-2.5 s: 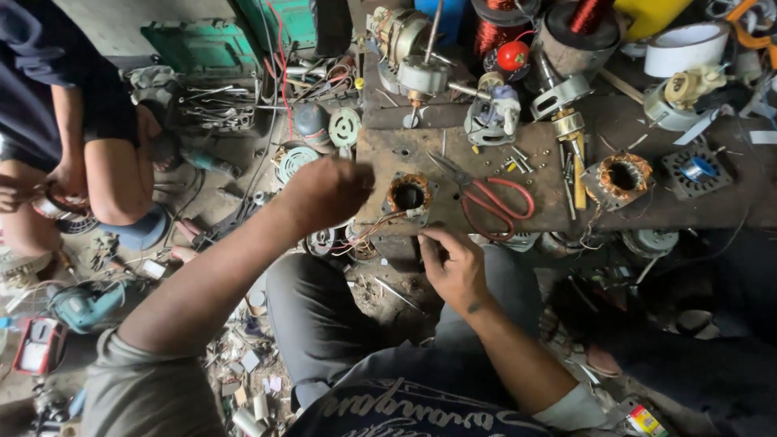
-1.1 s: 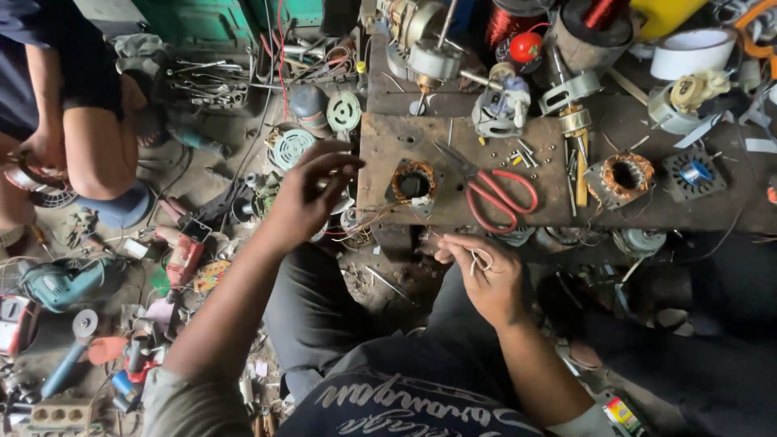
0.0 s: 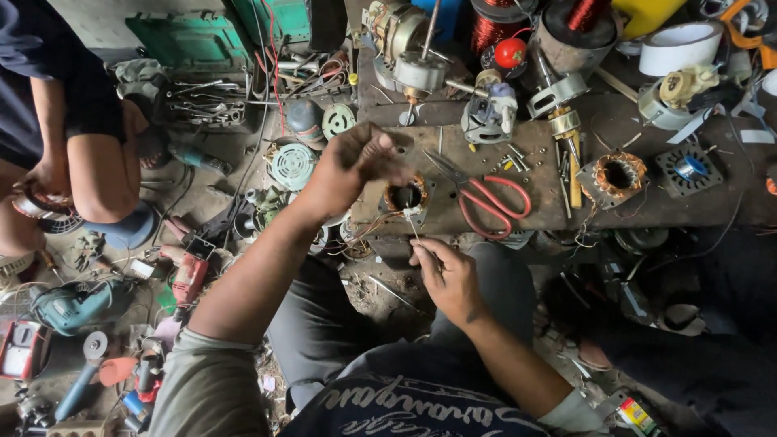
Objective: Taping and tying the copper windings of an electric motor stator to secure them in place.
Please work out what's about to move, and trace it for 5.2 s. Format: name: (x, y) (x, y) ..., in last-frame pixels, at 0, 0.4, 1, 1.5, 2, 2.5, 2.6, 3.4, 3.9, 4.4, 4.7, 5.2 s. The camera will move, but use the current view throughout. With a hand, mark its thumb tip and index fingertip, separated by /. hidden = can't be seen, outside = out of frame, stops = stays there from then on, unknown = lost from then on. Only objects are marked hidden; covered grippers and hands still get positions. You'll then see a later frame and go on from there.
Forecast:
white tying string: (413, 226) (414, 224) (406, 224) (385, 208) (390, 217) (399, 206) (396, 206) (403, 210) (383, 230) (389, 223) (393, 219) (395, 226)
left hand: (392, 136)/(399, 152) (402, 190)/(399, 177) (395, 221)/(394, 232) (390, 220)/(386, 216) (390, 227)/(393, 224) (392, 236)/(384, 225) (390, 237)/(387, 232) (386, 238)/(390, 243) (387, 240)/(398, 228) (394, 225)/(393, 220) (394, 228)/(394, 221) (397, 229)/(399, 225)
right hand: (421, 246)/(412, 240) (425, 236)/(418, 228) (409, 241)/(402, 237) (392, 204)/(385, 207) (408, 208)/(391, 201) (407, 198)/(408, 200) (402, 194)/(404, 196) (403, 187)/(403, 189) (404, 222)/(391, 230) (397, 214)/(395, 222) (403, 210)/(393, 208) (399, 220)/(395, 223)

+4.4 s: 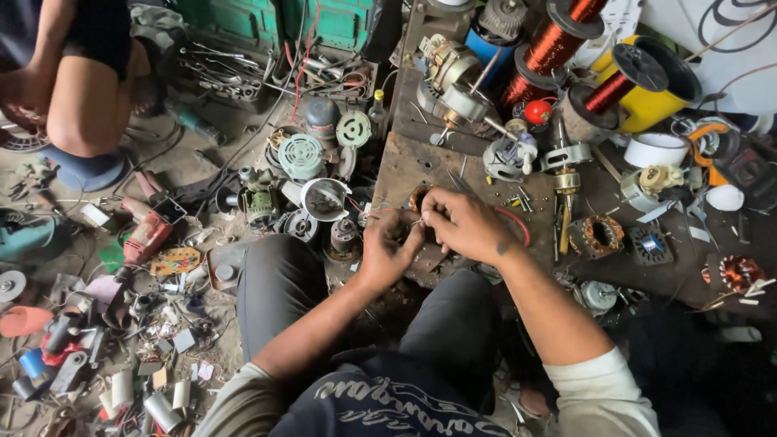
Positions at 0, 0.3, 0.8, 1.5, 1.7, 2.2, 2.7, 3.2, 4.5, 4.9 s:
red-handled scissors: (510, 220) (510, 220) (510, 220) (510, 220) (510, 220) (489, 213) (467, 288) (445, 254) (534, 304) (500, 225)
left hand: (424, 226)/(424, 220) (424, 228)/(426, 221) (424, 230)/(425, 227) (418, 236)/(412, 240) (420, 233)/(414, 240) (420, 230)/(418, 229) (419, 224)/(418, 226) (424, 235)/(422, 242) (398, 260)/(396, 260) (430, 223)/(435, 192)
right hand: (431, 216)/(427, 223) (435, 215)/(424, 210) (431, 222)/(429, 223) (437, 207)/(435, 209) (442, 208)/(443, 208) (504, 235)/(505, 210) (474, 293)/(443, 302) (461, 254)/(425, 279) (516, 327)/(532, 305) (494, 233)/(507, 216)

